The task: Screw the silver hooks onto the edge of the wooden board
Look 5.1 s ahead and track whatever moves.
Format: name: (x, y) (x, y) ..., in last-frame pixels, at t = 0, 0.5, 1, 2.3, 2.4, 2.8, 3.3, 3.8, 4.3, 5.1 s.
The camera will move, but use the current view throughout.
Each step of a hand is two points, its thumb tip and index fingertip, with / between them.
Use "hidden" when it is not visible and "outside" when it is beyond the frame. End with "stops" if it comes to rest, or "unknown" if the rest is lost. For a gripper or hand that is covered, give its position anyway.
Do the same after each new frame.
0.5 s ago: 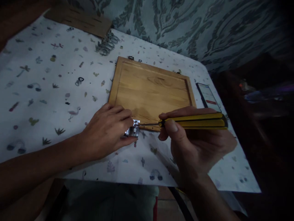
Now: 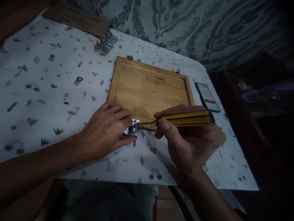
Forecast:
yellow and black screwdriver: (175, 120) (170, 118) (169, 118) (164, 127) (164, 126) (163, 119) (169, 118) (176, 116) (143, 107) (136, 110)
left hand: (134, 133)/(133, 125) (134, 133)/(131, 125) (133, 133)/(130, 125) (132, 134)/(128, 126) (132, 134)/(127, 126) (132, 134)/(127, 125) (133, 134)/(130, 125) (135, 134)/(133, 125) stops
right hand: (154, 118)/(160, 116) (151, 123)/(154, 128) (151, 123)/(161, 104) (150, 129)/(151, 117) (151, 128)/(152, 118) (147, 116)/(153, 116) (152, 120)/(150, 122) (154, 116)/(154, 116) (139, 113)/(143, 113) (143, 127)/(138, 122)

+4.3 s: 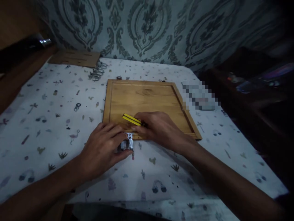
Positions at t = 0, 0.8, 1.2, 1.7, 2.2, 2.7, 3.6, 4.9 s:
yellow and black screwdriver: (135, 121) (129, 124) (129, 124) (129, 124) (129, 124) (128, 114) (140, 120) (161, 139)
left hand: (131, 147)/(127, 139) (131, 148)/(129, 138) (130, 148)/(129, 137) (115, 123)/(115, 121) (116, 124)/(116, 123) (118, 102)/(117, 97) (132, 104)/(137, 96) (178, 107)/(175, 104)
right hand: (132, 127)/(136, 126) (137, 140)/(132, 135) (134, 141)/(133, 136) (135, 141)/(132, 135) (135, 140)/(132, 135) (136, 139)/(133, 136) (136, 139)/(132, 134) (136, 139)/(135, 138)

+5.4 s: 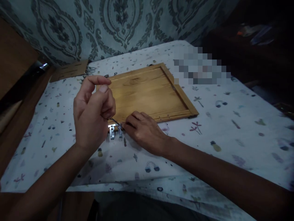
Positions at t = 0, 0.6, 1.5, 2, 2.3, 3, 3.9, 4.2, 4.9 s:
yellow and black screwdriver: (112, 119) (108, 111) (117, 120) (123, 123) (109, 112) (113, 112) (95, 113) (96, 111) (104, 113)
left hand: (111, 86)/(110, 86) (112, 74)/(110, 89) (105, 84)/(110, 96) (123, 88)/(124, 100) (116, 78)/(116, 100) (113, 80)/(113, 95) (70, 72)/(103, 101) (72, 72)/(102, 101) (90, 75)/(109, 105)

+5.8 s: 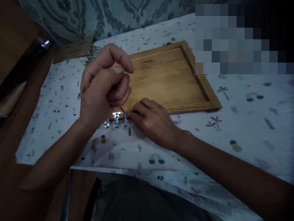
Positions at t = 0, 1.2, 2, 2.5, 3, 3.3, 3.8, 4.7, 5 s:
yellow and black screwdriver: (121, 109) (128, 108) (116, 99) (124, 106) (108, 97) (118, 107) (121, 107) (107, 88) (111, 94)
left hand: (124, 69)/(130, 72) (134, 81)/(135, 84) unknown

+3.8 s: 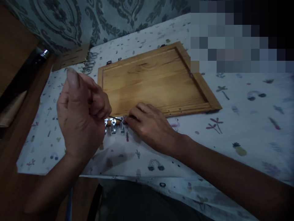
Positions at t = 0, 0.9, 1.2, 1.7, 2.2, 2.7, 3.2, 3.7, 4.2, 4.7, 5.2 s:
yellow and black screwdriver: (110, 117) (93, 100) (97, 106) (96, 103) (96, 102) (100, 111) (95, 103) (94, 99) (82, 113) stops
left hand: (65, 56)/(98, 90) (93, 54)/(106, 95) (93, 51)/(111, 94) unknown

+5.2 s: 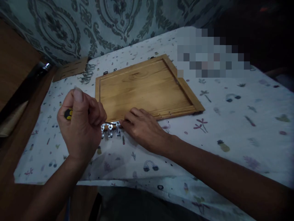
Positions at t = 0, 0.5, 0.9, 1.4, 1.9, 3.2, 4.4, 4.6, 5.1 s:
yellow and black screwdriver: (83, 118) (85, 118) (87, 124) (89, 126) (90, 121) (105, 122) (87, 111) (88, 111) (89, 112)
left hand: (82, 80)/(93, 111) (88, 88)/(94, 112) (94, 95)/(99, 118) (101, 99)/(101, 120) (113, 95)/(109, 124) (135, 129)/(115, 135) (90, 80)/(92, 106) (91, 79)/(93, 106) (97, 80)/(99, 108)

